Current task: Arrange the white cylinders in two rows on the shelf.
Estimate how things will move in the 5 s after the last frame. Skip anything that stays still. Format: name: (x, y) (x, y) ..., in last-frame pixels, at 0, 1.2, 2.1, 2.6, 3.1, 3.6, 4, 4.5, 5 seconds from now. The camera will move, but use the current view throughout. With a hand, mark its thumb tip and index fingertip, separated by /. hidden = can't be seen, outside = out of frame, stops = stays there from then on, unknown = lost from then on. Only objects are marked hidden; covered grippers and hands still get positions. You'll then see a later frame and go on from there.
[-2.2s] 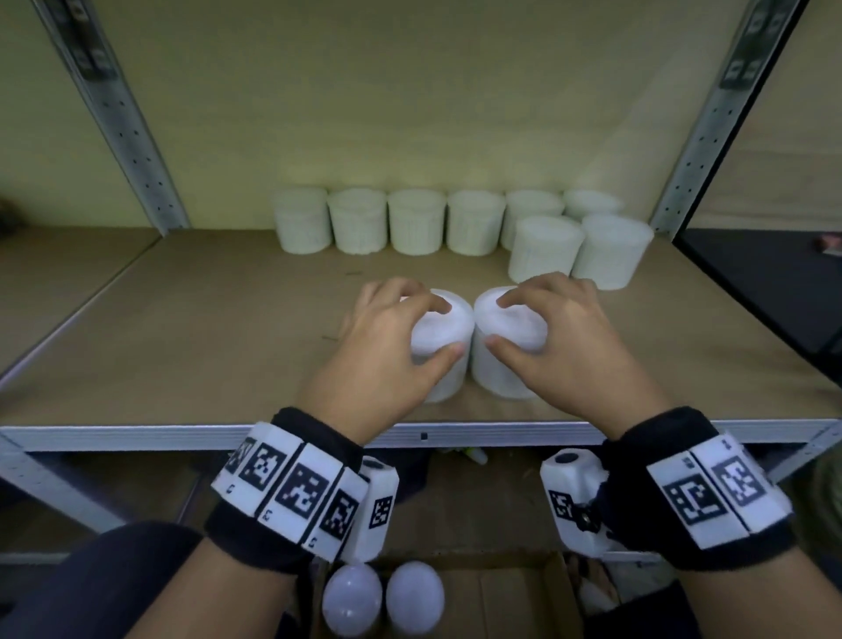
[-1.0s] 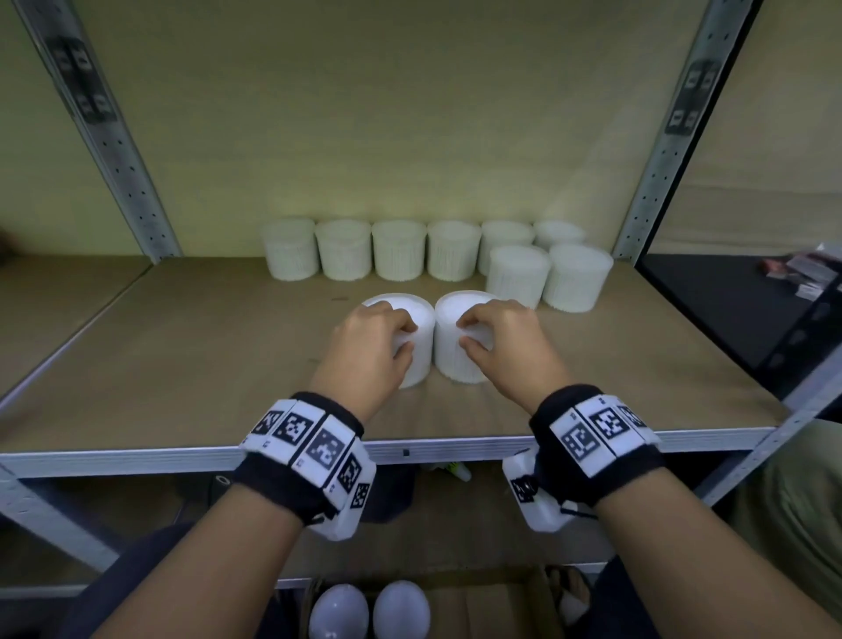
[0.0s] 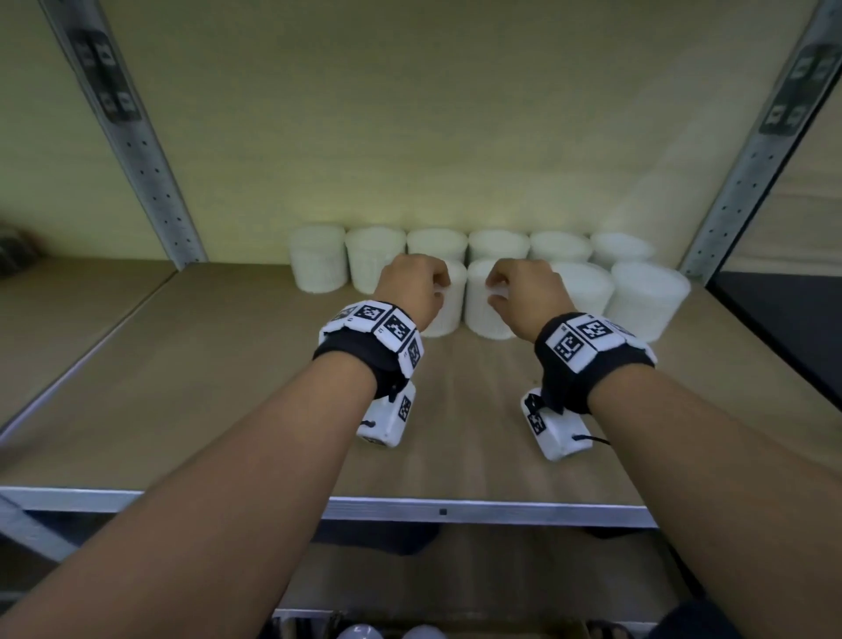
white cylindrical tub: (359, 634) (359, 634) outside outside outside (375, 617) (373, 609) (378, 497) (397, 438)
white cylindrical tub: (424, 634) (424, 634) outside outside outside (425, 607) (461, 592) (481, 472) (478, 428)
left hand: (438, 287)/(445, 274) (402, 536)/(397, 499) outside/(363, 632) outside/(376, 632) outside outside/(376, 597) outside/(389, 545) (403, 548)/(389, 440) (416, 460)/(402, 401)
right hand: (493, 293)/(491, 279) (460, 522)/(452, 494) outside/(411, 622) outside/(403, 635) outside outside/(406, 578) outside/(431, 561) (462, 547)/(467, 443) (456, 459)/(467, 395)

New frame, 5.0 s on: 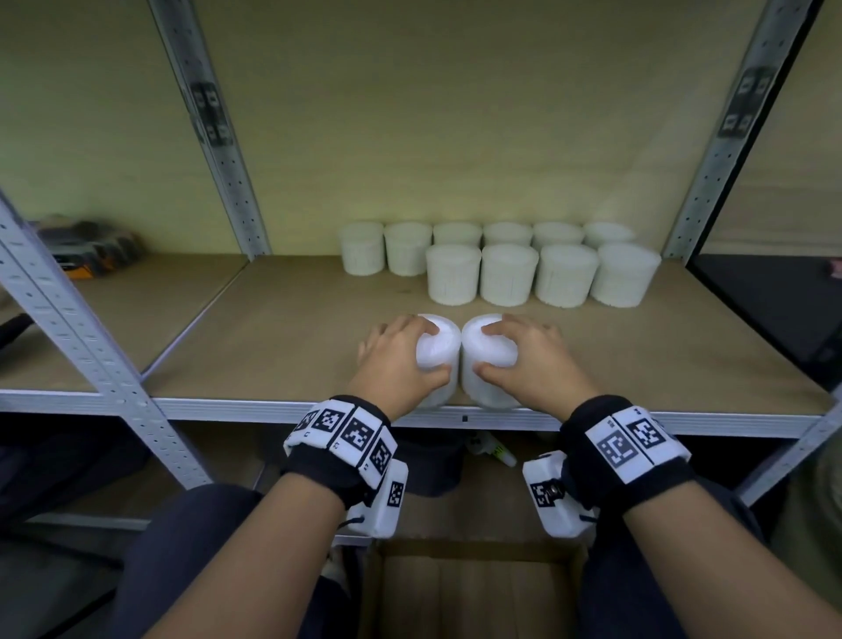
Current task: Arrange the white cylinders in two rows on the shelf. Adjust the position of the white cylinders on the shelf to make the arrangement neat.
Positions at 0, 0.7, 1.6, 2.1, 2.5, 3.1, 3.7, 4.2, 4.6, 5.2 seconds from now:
white cylindrical tub: (433, 358) (427, 359) (361, 301) (354, 280) (355, 272) (358, 275) (349, 271) stops
white cylindrical tub: (491, 358) (491, 358) (410, 294) (398, 276) stops
left hand: (448, 367)/(437, 331) (421, 354)/(433, 343) (348, 294)/(359, 288) (340, 269)/(351, 266) (343, 263)/(353, 260) (374, 253)/(372, 237) (521, 230)/(515, 216) (600, 253)/(580, 242) (595, 259)/(577, 246) (595, 260)/(576, 247)
right hand: (474, 368)/(482, 330) (503, 358)/(495, 344) (416, 291)/(412, 283) (405, 268)/(399, 262) (405, 264)/(400, 257) (425, 255)/(425, 241) (576, 231)/(578, 223) (622, 250)/(640, 254) (617, 255)/(639, 255) (618, 258)/(635, 254)

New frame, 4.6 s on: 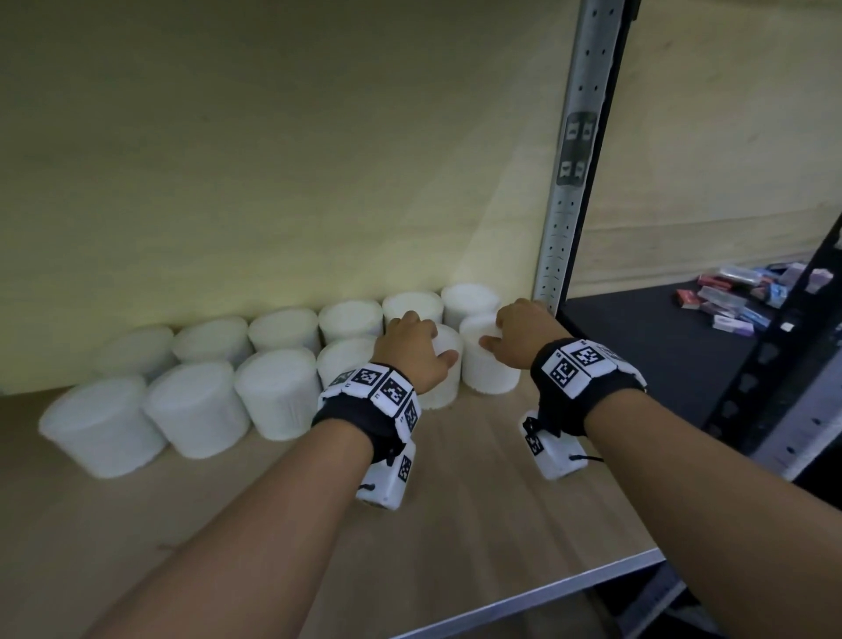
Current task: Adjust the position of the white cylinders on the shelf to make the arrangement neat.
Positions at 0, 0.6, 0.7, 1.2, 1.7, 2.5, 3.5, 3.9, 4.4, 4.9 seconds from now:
right hand: (480, 335)/(504, 327) (481, 338)/(501, 325) (488, 339)/(500, 325) (491, 311)/(499, 305) (479, 338)/(483, 319) (472, 336)/(495, 317) (469, 335)/(497, 318) (486, 341)/(484, 314) (467, 341)/(492, 318) (475, 342)/(483, 317)

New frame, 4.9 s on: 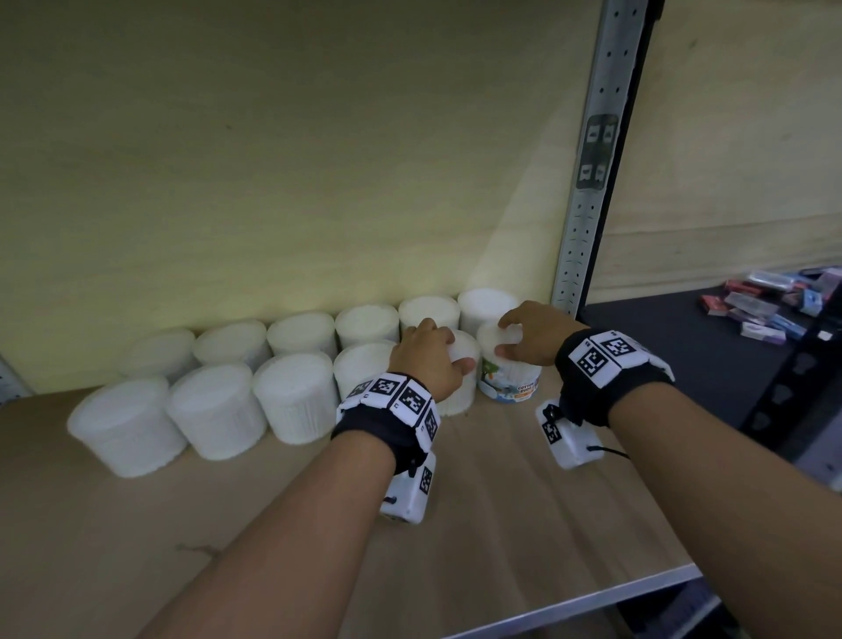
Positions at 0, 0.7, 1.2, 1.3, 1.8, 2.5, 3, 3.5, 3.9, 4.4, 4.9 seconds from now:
white cylindrical tub: (451, 375) (448, 374) (451, 375) (451, 376) (448, 375) (451, 375) (448, 377) (453, 387) (473, 435) (513, 507) (518, 520)
white cylindrical tub: (508, 364) (511, 363) (512, 363) (512, 364) (510, 364) (512, 363) (510, 365) (516, 374) (554, 424) (624, 515) (636, 529)
left hand: (471, 357)/(451, 336) (433, 361)/(465, 341) (471, 350)/(441, 332) (470, 351)/(444, 330) (440, 357)/(464, 333) (464, 357)/(453, 329) (451, 362)/(462, 332) (459, 373)/(468, 340) (487, 423)/(494, 382) (536, 506)/(541, 446) (547, 522)/(548, 460)
right hand: (492, 348)/(501, 322) (493, 347)/(503, 322) (494, 344)/(505, 319) (494, 344)/(505, 319) (493, 345)/(504, 320) (495, 346)/(503, 319) (494, 348)/(502, 321) (494, 359)/(504, 331) (532, 405)/(539, 368) (587, 470)/(585, 422) (595, 484)/(595, 431)

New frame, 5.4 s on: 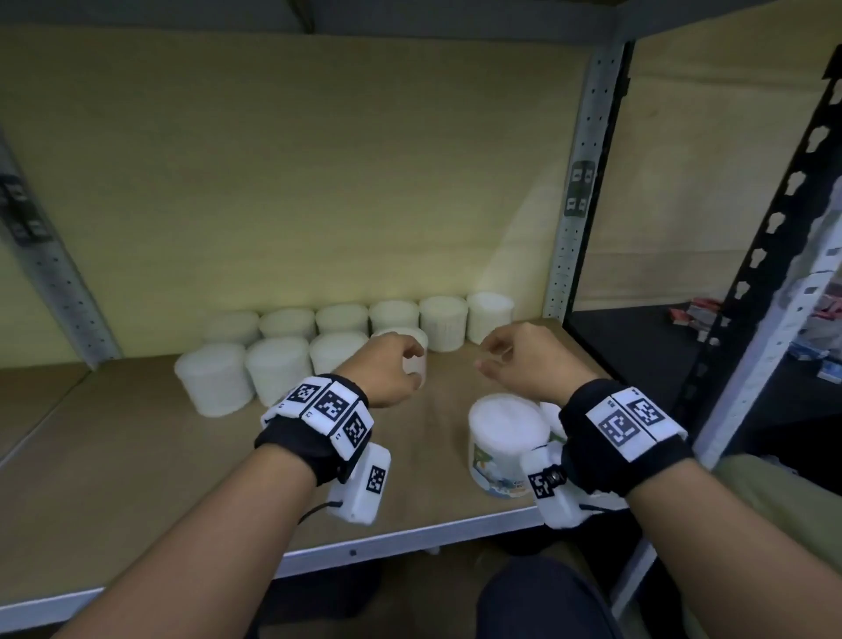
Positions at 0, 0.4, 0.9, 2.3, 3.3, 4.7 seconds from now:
left hand: (420, 373)/(423, 344) (345, 354)/(344, 332) stops
right hand: (476, 362)/(481, 345) (400, 342)/(409, 328) (385, 350)/(404, 329) (381, 347)/(403, 326) (377, 346)/(405, 334) (412, 343)/(383, 329)

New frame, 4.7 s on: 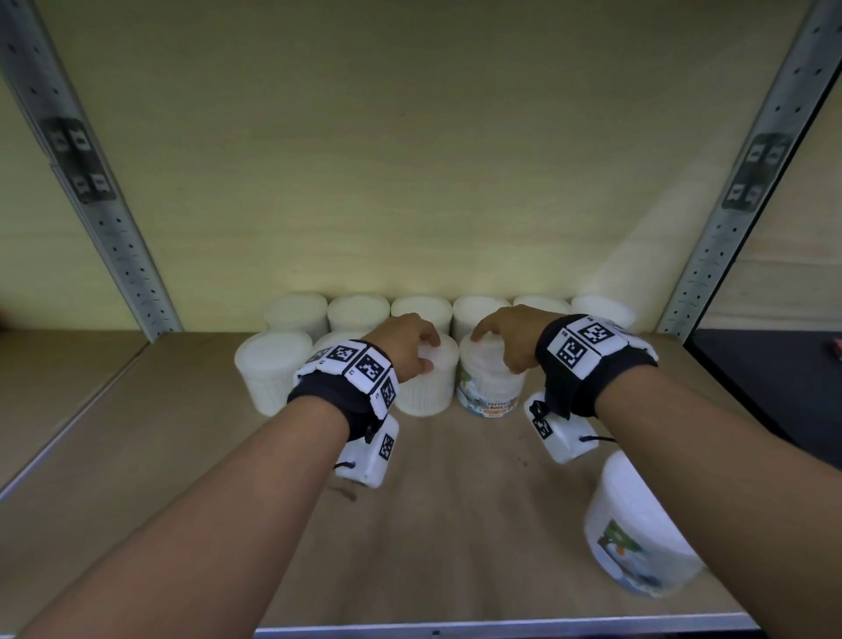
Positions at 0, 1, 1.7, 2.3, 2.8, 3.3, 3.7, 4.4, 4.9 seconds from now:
white cylindrical tub: (426, 377) (427, 380) (427, 378) (425, 377) (424, 379) (418, 435) (416, 491) (441, 532) (444, 530)
white cylindrical tub: (489, 377) (491, 377) (491, 377) (490, 377) (490, 379) (499, 437) (514, 501) (554, 553) (556, 551)
left hand: (430, 362)/(436, 339) (445, 361)/(426, 339) (440, 343)/(421, 327) (426, 358)/(437, 331) (428, 364)/(440, 337) (425, 422)/(438, 384) (428, 482)/(441, 431) (457, 532)/(468, 472) (443, 498)/(451, 445)
right hand: (516, 359)/(475, 334) (505, 358)/(495, 334) (504, 356)/(487, 330) (506, 353)/(493, 331) (513, 362)/(485, 331) (521, 427)/(489, 383) (537, 499)/(499, 434) (588, 545)/(535, 469) (542, 491)/(514, 438)

